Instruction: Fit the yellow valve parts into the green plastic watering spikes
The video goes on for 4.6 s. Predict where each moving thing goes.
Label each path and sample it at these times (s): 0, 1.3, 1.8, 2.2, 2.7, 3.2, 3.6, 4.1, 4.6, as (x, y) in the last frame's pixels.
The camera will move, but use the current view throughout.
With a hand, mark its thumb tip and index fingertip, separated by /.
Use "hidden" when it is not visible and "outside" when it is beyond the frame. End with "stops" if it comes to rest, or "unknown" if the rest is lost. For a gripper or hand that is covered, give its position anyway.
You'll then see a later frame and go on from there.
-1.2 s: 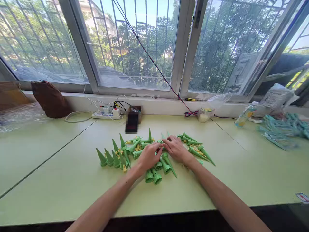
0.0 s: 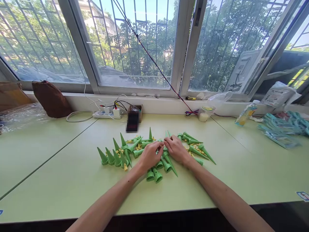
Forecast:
green plastic watering spike: (160, 146) (151, 134) (147, 132) (145, 132) (147, 133) stops
left hand: (163, 147)/(165, 148) (155, 136)/(154, 138) (152, 135)/(148, 128) (150, 134)/(147, 127) (151, 136)/(148, 128) (152, 136)/(150, 128) (153, 136)/(151, 129) stops
right hand: (165, 142)/(164, 142) (167, 143)/(164, 140) (158, 154)/(157, 152) (156, 161)/(154, 159) (152, 164)/(153, 166) (153, 163)/(155, 166) (153, 163)/(155, 167) (152, 163)/(155, 166) (152, 163)/(153, 164)

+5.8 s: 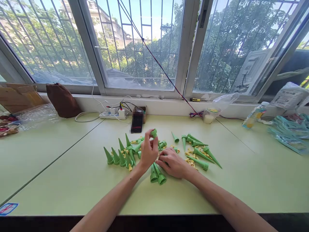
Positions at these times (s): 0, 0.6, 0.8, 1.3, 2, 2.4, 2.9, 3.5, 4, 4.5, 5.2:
green plastic watering spike: (154, 135) (154, 135) (154, 135) (154, 135) (155, 135) (155, 135) (154, 135) (161, 141) (165, 147) stops
left hand: (158, 138)/(156, 131) (158, 138)/(156, 131) (158, 138)/(156, 131) (158, 138)/(156, 131) (158, 138)/(156, 131) (158, 138)/(156, 131) (158, 138)/(156, 131) (163, 137)/(161, 136) (167, 141)/(165, 139) (167, 141)/(165, 140) (166, 144)/(166, 140)
right hand: (157, 163)/(158, 164) (159, 160)/(161, 167) (159, 159)/(161, 166) (158, 162)/(157, 159) (161, 164)/(160, 162) (162, 164)/(158, 160) (161, 161)/(158, 162) (171, 144)/(168, 145) (173, 142)/(168, 140) (172, 143)/(169, 144) (171, 144)/(170, 144)

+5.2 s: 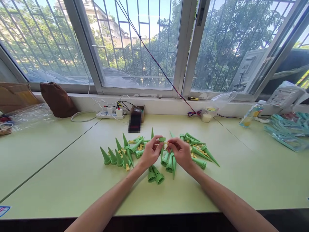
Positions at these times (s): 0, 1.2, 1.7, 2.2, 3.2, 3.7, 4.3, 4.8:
green plastic watering spike: (162, 146) (164, 142) (163, 140) (163, 141) (165, 140) (166, 140) (165, 141) (164, 142)
left hand: (164, 143)/(163, 139) (165, 146)/(166, 140) (163, 143)/(164, 136) (164, 143)/(164, 138) (166, 146)/(163, 142) (165, 146)/(164, 140) (165, 149)/(167, 138) (165, 150)/(167, 139)
right hand: (168, 143)/(167, 144) (169, 143)/(169, 150) (167, 143)/(166, 147) (167, 144)/(166, 144) (169, 144)/(167, 147) (168, 144)/(169, 150) (167, 145)/(166, 149) (166, 146)/(164, 149)

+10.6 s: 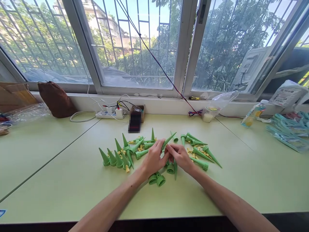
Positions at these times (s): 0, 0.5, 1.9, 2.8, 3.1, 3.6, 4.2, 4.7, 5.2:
green plastic watering spike: (167, 142) (167, 142) (165, 137) (169, 139) (168, 139) (168, 139) (169, 146) (170, 146) (171, 149)
small yellow valve part: hidden hidden (166, 145) (168, 146) (168, 146) (168, 147) (170, 150) hidden hidden
left hand: (167, 151)/(169, 144) (167, 150)/(169, 143) (168, 146)/(170, 141) (167, 151)/(168, 144) (167, 151)/(169, 145) (167, 150)/(167, 144) (173, 156)/(173, 145) (170, 149)/(168, 154) (163, 147)/(163, 143)
right hand: (166, 145)/(168, 155) (166, 145)/(167, 155) (166, 148)/(166, 151) (165, 148)/(171, 152) (165, 148)/(170, 152) (164, 147)/(170, 152) (172, 140)/(170, 142) (170, 140)/(168, 143) (176, 138)/(174, 140)

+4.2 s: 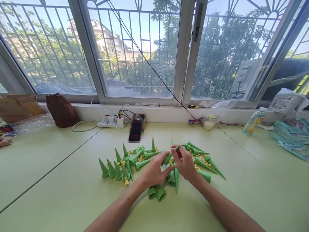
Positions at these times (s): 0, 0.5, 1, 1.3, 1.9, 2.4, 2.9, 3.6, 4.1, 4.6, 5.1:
left hand: (174, 166)/(174, 155) (171, 159)/(169, 165) (164, 157)/(164, 153) (164, 159)/(165, 158) (162, 154)/(163, 155) (162, 155)/(163, 157) (163, 156)/(164, 158) (163, 157)/(164, 160) (162, 159)/(163, 162) (163, 158)/(163, 164) (163, 156)/(164, 158)
right hand: (173, 149)/(171, 151) (171, 149)/(169, 153) (177, 147)/(175, 149) (174, 151)/(171, 151) (170, 158)/(163, 158) (171, 160)/(164, 161) (171, 160)/(166, 161) (171, 160)/(164, 161) (170, 159)/(163, 161) (170, 158)/(166, 160) (170, 155)/(167, 152)

